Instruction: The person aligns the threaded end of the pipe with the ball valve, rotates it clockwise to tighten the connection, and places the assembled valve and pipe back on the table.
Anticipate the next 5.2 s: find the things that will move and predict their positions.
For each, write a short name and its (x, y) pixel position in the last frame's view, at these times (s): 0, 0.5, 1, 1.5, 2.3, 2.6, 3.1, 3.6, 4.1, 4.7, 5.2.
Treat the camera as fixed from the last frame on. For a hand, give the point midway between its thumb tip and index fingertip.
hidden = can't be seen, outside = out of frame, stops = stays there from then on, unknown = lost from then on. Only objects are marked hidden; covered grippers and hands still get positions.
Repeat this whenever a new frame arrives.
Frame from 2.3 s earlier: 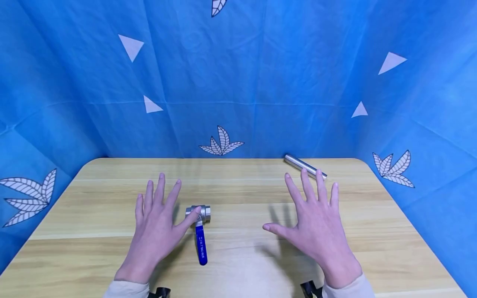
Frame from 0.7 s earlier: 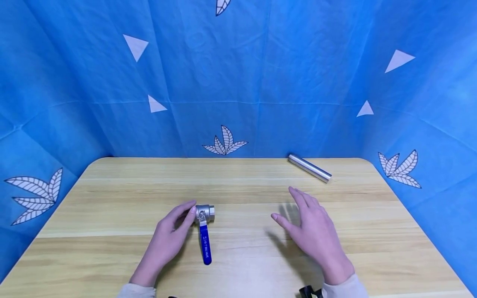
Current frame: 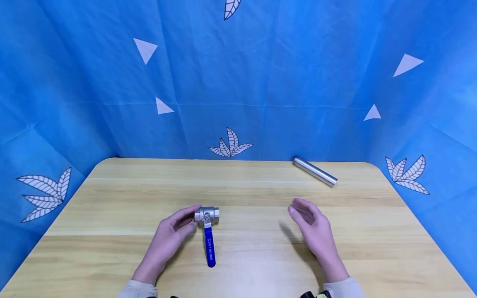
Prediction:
threaded steel pipe: (315, 171) (315, 171) (315, 171) (315, 171) (315, 171) (315, 171) (316, 170) (312, 174) (299, 187) (285, 205) (273, 222)
right hand: (289, 203) (284, 210) (276, 218) (267, 223) (318, 187) (326, 177) (326, 178) (319, 186) (308, 202) (294, 223) (284, 241)

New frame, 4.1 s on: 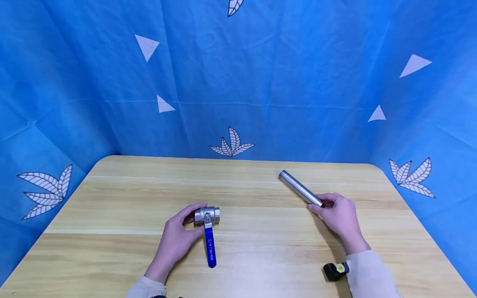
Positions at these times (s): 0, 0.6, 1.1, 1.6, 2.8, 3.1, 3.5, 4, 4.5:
threaded steel pipe: (301, 189) (287, 207) (274, 224) (272, 230) (273, 227) (274, 227) (274, 227) (279, 215) (271, 213)
right hand: (310, 204) (296, 224) (286, 243) (284, 247) (281, 240) (281, 240) (281, 238) (291, 219) (286, 215)

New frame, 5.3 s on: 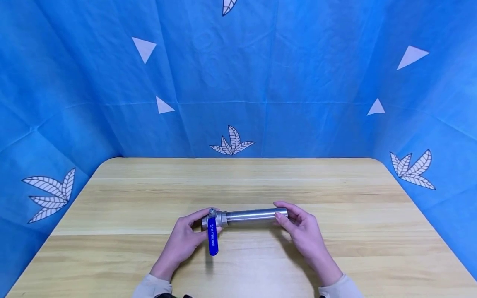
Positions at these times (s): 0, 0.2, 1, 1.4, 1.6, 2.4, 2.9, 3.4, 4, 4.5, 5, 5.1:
right hand: (272, 211) (274, 208) (279, 205) (277, 208) (276, 206) (278, 205) (277, 203) (274, 210) stops

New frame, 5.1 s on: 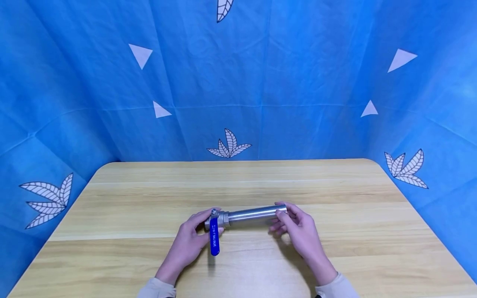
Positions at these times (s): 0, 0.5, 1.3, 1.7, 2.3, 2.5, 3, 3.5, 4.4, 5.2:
right hand: (273, 208) (275, 216) (274, 214) (272, 209) (270, 218) stops

